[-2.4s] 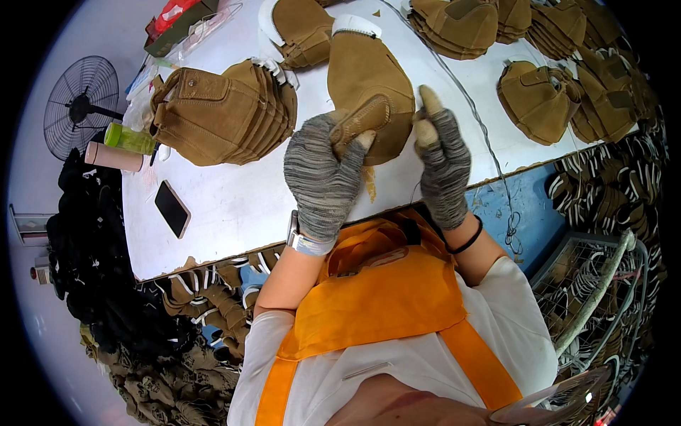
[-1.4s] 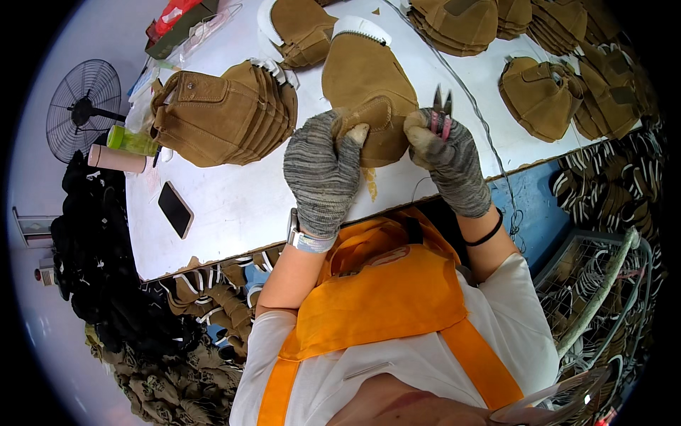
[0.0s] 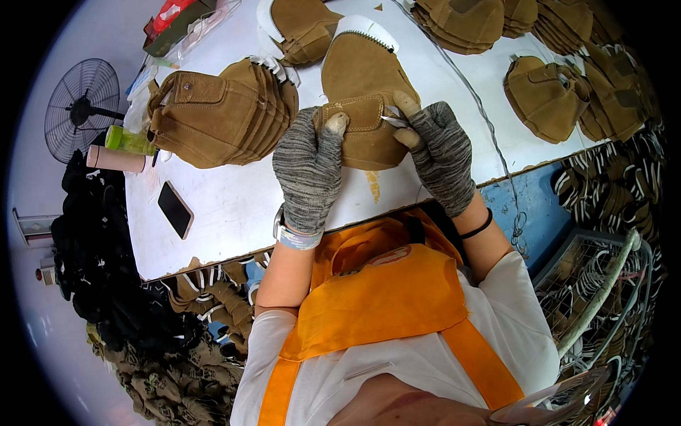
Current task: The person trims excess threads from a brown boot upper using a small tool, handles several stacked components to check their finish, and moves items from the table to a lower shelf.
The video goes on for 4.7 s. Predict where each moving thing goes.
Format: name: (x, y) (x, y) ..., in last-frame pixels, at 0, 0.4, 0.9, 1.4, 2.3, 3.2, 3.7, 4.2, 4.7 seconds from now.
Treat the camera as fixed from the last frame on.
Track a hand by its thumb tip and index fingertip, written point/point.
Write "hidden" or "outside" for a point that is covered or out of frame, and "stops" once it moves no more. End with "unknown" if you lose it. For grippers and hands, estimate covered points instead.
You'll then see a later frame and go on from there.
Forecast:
brown boot upper with white toe edge: (365, 96) (365, 96) (366, 96) (366, 97) (362, 98) (381, 94) (381, 84) (381, 119) (381, 119)
pink thread snips: (398, 118) (398, 117) (398, 117) (398, 121) (393, 125) (427, 99) (424, 99) (429, 100) (412, 112)
left hand: (342, 119)/(332, 113) (339, 117)/(330, 115) (338, 118)/(329, 115) (340, 119)/(331, 116) (331, 119)/(324, 114) (369, 98)/(371, 80) (403, 116)/(391, 97) (396, 105)/(388, 93) (396, 96)/(385, 87)
right hand: (399, 130)/(400, 94) (399, 131)/(399, 96) (398, 131)/(400, 97) (399, 135)/(399, 103) (400, 141)/(396, 103) (409, 106)/(408, 99) (404, 109)/(398, 101) (424, 110)/(424, 99) (418, 123)/(416, 113)

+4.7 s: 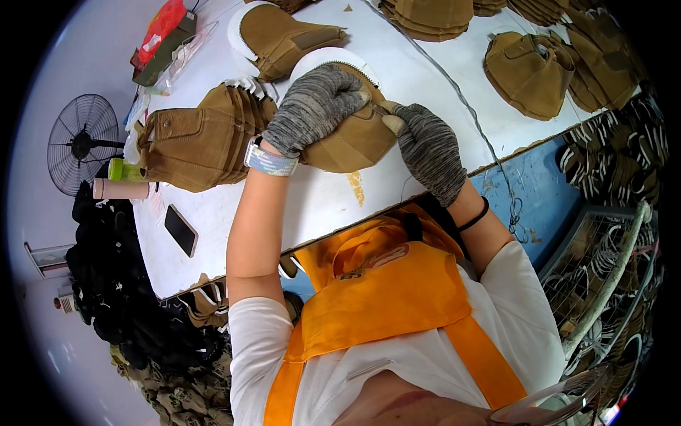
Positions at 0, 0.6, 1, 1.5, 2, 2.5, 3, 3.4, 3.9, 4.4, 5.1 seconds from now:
brown boot upper with white toe edge: (354, 124) (351, 121) (321, 109) (318, 103) (322, 103) (322, 103) (325, 102) (318, 96) (323, 94) (323, 95) (329, 98)
pink thread snips: (385, 111) (403, 98) (384, 143) (388, 141) (404, 132) (387, 138) (416, 124) (392, 135) (381, 130) (387, 130) (412, 94)
left hand: (365, 98)/(355, 91) (346, 93)/(333, 85) (309, 126)/(300, 122) (343, 138)/(328, 128) (347, 136)/(333, 128) (345, 135)/(333, 130) (331, 131)/(323, 126) (329, 135)/(333, 126) (333, 135)/(339, 123) (333, 135)/(334, 126) (336, 143)/(330, 134)
right hand: (392, 121)/(391, 111) (404, 113)/(404, 97) (374, 147)/(377, 134) (377, 146)/(385, 131) (381, 149)/(389, 132) (375, 148)/(386, 129) (393, 141)/(389, 137) (386, 149)/(392, 142) (382, 142)/(388, 135) (386, 144)/(378, 140) (421, 99)/(422, 82)

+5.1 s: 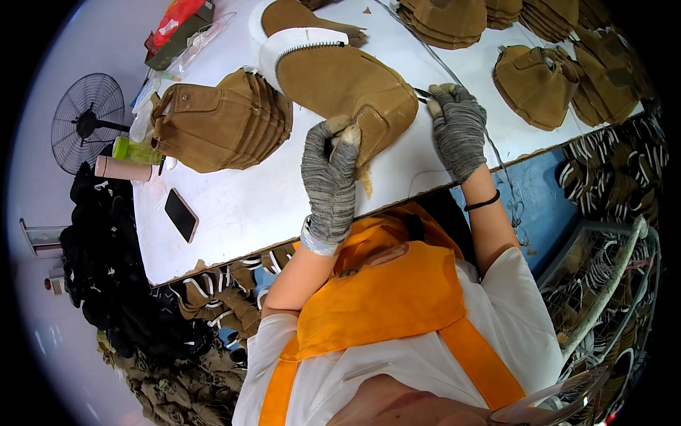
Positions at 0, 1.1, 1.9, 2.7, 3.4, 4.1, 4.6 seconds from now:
brown boot upper with white toe edge: (349, 89) (355, 98) (310, 94) (330, 79) (198, 96) (194, 114) (212, 109)
pink thread snips: (425, 96) hidden hidden hidden (407, 109) stops
left hand: (352, 132)/(346, 125) (296, 127)/(326, 104) (270, 129)/(293, 100) (240, 137)/(271, 96) (182, 141)/(181, 128) (157, 97)/(155, 86) (183, 109)/(166, 104)
right hand: (433, 101)/(434, 85) (391, 132)/(381, 109) (455, 92)/(434, 115) (426, 78)/(400, 64) (226, 59)/(239, 68) (177, 95)/(189, 70) (213, 90)/(212, 84)

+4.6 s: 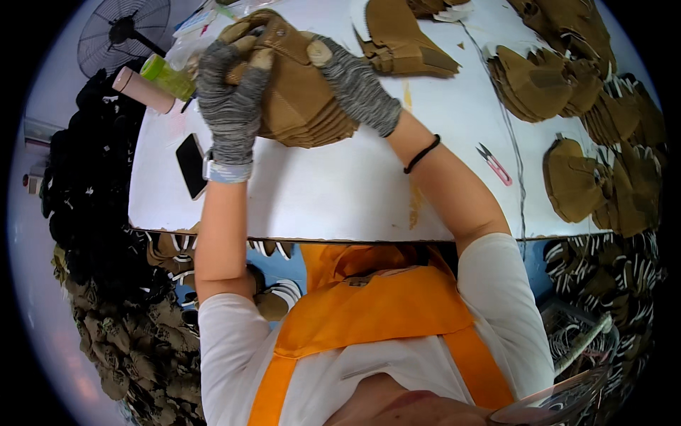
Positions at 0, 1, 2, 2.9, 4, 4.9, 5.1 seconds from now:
brown boot upper with white toe edge: (293, 72) (270, 77) stops
brown boot upper with white toe edge: (400, 40) (444, 87) (445, 81) (520, 99) (434, 86) (461, 102) (478, 111)
left hand: (268, 58)/(250, 42) (392, 119)/(391, 114) (415, 107)/(408, 94) (437, 128)/(435, 108) (388, 134)/(390, 91) (406, 117)/(405, 86) (399, 119)/(394, 81)
right hand: (311, 54)/(300, 45) (469, 137)/(474, 121) (475, 129)/(479, 133) (566, 160)/(568, 167) (499, 231)/(539, 196) (545, 187)/(531, 175) (514, 190)/(492, 186)

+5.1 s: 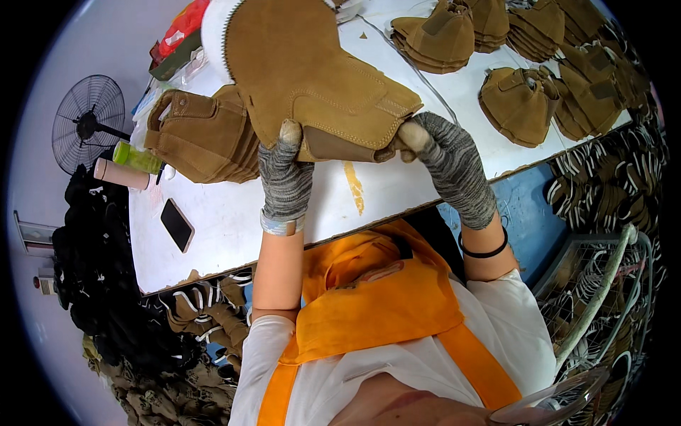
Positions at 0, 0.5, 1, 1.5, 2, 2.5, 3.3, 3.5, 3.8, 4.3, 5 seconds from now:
brown boot upper with white toe edge: (314, 85) (320, 91) (316, 104) (333, 111) (352, 113) (319, 124) (191, 105) (180, 95) (206, 109) (185, 122) (186, 130)
left hand: (282, 124)/(282, 96) (274, 127)/(287, 106) (288, 136)/(303, 111) (280, 125)/(317, 106) (293, 157)/(306, 122) (280, 176)/(286, 138) (180, 142)/(170, 125) (156, 137)/(162, 128) (182, 156)/(182, 141) (135, 114)/(140, 93) (154, 100)/(155, 87)
right hand: (409, 133)/(402, 142) (356, 190)/(342, 182) (301, 215)/(294, 196) (429, 139)/(443, 105) (420, 94)/(419, 78) (354, 106)/(366, 72) (214, 78)/(220, 66) (215, 73)/(217, 67) (232, 84)/(252, 85) (154, 73)/(147, 85) (179, 124)/(186, 77)

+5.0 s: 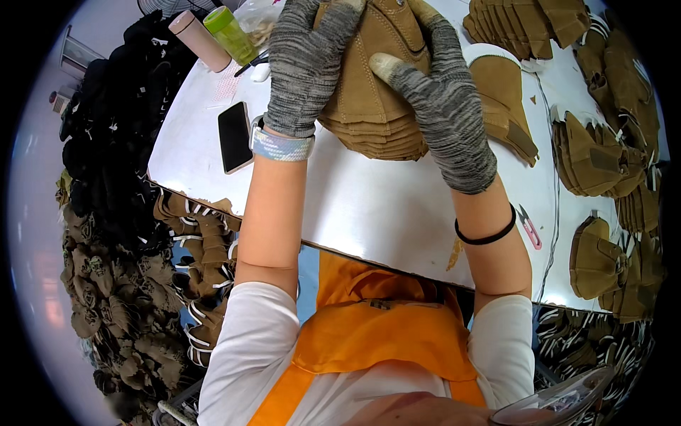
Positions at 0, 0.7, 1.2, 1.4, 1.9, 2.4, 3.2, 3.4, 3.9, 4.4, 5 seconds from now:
pink thread snips: (529, 227) (529, 227) (529, 227) (529, 227) (529, 227) (529, 227) (529, 227) (529, 227) (529, 227) (522, 218) (494, 253)
brown boot upper with white toe edge: (370, 64) (371, 68) (378, 56) (385, 51) outside (622, 276) (538, 232) (529, 231) (504, 201) (492, 187) (497, 219)
left hand: outside outside (341, 18)/outside (340, 11)/outside outside (629, 239)/(635, 115) (523, 271)/(516, 209) (518, 264)/(511, 208) (481, 220)/(471, 181) (442, 225)/(463, 190) (477, 237)/(472, 203)
right hand: (383, 55)/(412, 4) (401, 98)/(418, 46) (452, 220)/(464, 192) (412, 160)/(470, 103) (359, 123)/(414, 63) (557, 306)/(566, 250) (560, 244)/(571, 212) (560, 238)/(566, 200) (555, 219)/(562, 195) (527, 221)/(530, 221) (491, 268)/(502, 255)

